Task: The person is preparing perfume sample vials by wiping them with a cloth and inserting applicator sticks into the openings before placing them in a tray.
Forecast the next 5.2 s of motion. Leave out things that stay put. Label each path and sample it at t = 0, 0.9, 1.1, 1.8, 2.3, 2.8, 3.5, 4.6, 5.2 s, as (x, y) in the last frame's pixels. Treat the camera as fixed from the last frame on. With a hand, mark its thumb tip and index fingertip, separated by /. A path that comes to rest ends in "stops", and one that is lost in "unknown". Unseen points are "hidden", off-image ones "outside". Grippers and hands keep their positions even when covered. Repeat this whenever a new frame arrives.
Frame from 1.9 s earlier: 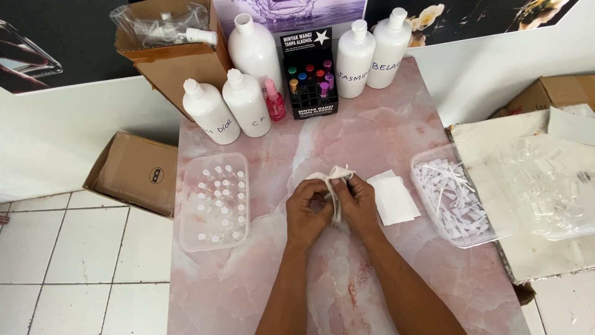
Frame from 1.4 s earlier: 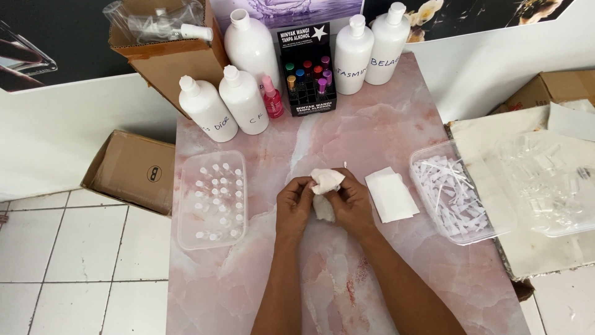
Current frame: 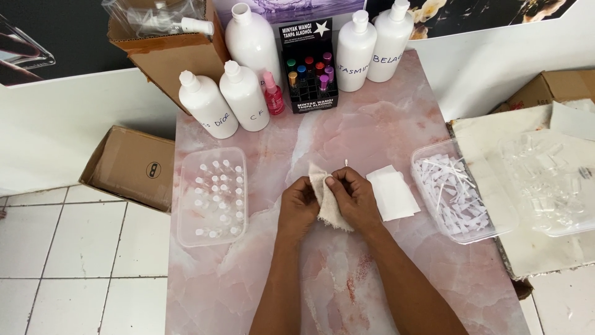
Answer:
off-white cloth: (326, 198) (308, 196) (306, 199) (313, 188) (314, 185) (328, 174) (322, 172) (326, 174) (322, 178)
left hand: (333, 196)/(326, 188) (313, 184)/(307, 175) (307, 187)/(306, 179) (320, 187)/(314, 176) (314, 183)/(314, 172) (317, 180)/(320, 177) (319, 177)/(318, 169) (317, 180)/(317, 170) (334, 188)/(329, 181)
right hand: (330, 178)/(328, 184) (318, 191)/(320, 180) (319, 191)/(320, 181) (322, 188)/(319, 176) (325, 183)/(316, 173) (324, 175)/(319, 191) (320, 180)/(313, 177) (321, 182)/(327, 186) (331, 177)/(329, 172)

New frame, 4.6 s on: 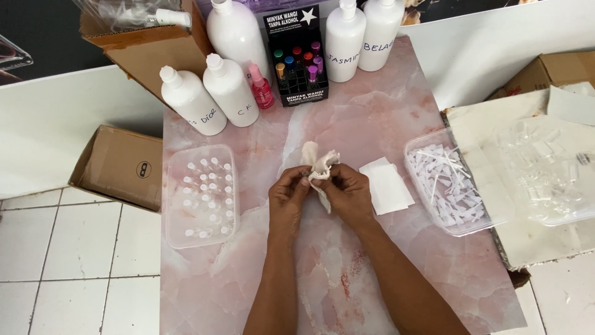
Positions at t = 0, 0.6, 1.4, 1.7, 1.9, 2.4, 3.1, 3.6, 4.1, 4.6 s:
off-white cloth: (319, 169) (316, 173) (309, 198) (308, 193) (316, 214) stops
small clear glass vial: hidden hidden (282, 169) (292, 174) (301, 176) (292, 171) (295, 175) (303, 177) (301, 175) (301, 186)
white cotton swab: (339, 160) (339, 160) (339, 160) (339, 160) (339, 160) (318, 174) (306, 177) (309, 178) (305, 177) (313, 195)
left hand: (310, 175)/(309, 165) (327, 183)/(323, 177) (285, 173)/(280, 163) (296, 175)/(293, 166) (305, 179)/(305, 170) (294, 177)/(289, 163) (286, 176)/(295, 167) (298, 177)/(300, 170) (301, 180)/(297, 168) (291, 183)/(300, 173)
right hand: (314, 178)/(320, 181) (324, 172)/(322, 167) (328, 176)/(322, 194) (309, 186)/(306, 195) (330, 174)/(325, 175) (324, 184)/(328, 181) (321, 173)/(318, 176) (325, 172)/(316, 166) (323, 173)/(317, 174) (322, 180)/(318, 186)

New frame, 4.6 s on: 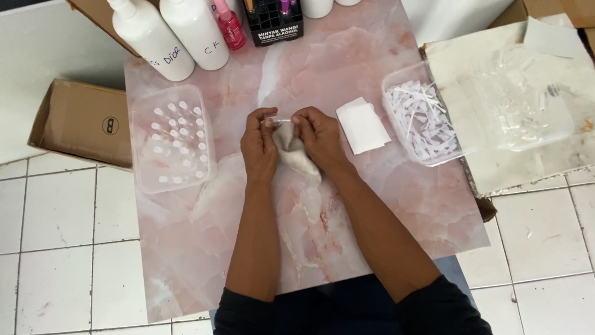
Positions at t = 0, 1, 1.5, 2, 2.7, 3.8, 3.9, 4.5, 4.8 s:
small clear glass vial: (274, 122) (277, 137) (273, 137) (282, 129) (280, 122) stops
white cotton swab: (284, 121) (293, 140) (284, 143) (290, 129) (287, 122) (291, 120) stops
left hand: (263, 120)/(271, 109) (261, 134)/(276, 130) (270, 136)/(270, 125) (277, 133)/(275, 121) (272, 118)/(268, 105) (287, 132)/(278, 113) (285, 131)/(274, 104) (283, 127)/(278, 117) (287, 131)/(283, 116)
right hand: (295, 116)/(292, 123) (308, 122)/(301, 137) (296, 135)/(290, 137) (300, 131)/(292, 130) (299, 123)/(294, 123) (303, 122)/(299, 122) (303, 121)/(300, 122) (307, 119)/(304, 120) (303, 121)/(299, 122)

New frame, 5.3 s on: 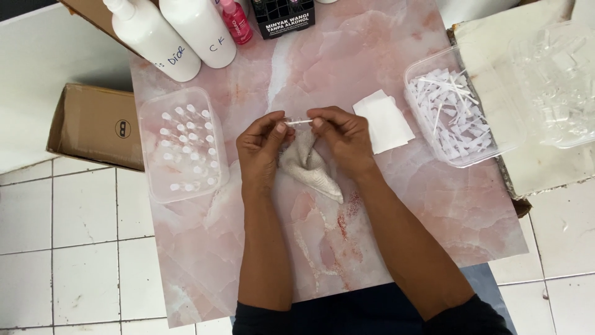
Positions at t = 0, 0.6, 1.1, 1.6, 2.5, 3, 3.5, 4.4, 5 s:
small clear glass vial: (288, 124) (290, 124) (288, 121) (288, 137) (289, 124) (288, 121) (288, 121) (287, 123) (277, 122)
white cotton swab: (300, 122) (301, 122) (300, 120) (298, 133) (300, 122) (299, 120) (299, 119) (299, 121) (332, 108)
left hand: (285, 124)/(282, 113) (297, 132)/(288, 117) (267, 117)/(282, 114) (279, 118)/(283, 110) (306, 135)/(283, 102) (284, 124)/(281, 113) (288, 129)/(279, 104) (277, 127)/(274, 102) (282, 126)/(270, 112)
right hand: (315, 119)/(308, 113) (318, 116)/(318, 112) (312, 119)/(314, 112) (300, 127)/(303, 121) (313, 119)/(315, 114) (313, 118)/(315, 111) (314, 118)/(316, 112) (311, 119)/(314, 113) (345, 97)/(334, 96)

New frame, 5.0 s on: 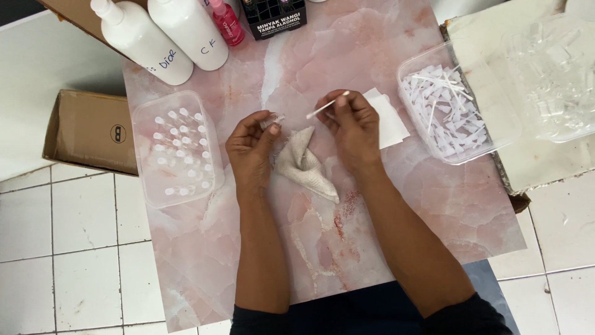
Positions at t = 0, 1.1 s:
white cotton swab: (327, 105) (284, 129)
right hand: (339, 94)/(329, 93) (292, 136)/(284, 126)

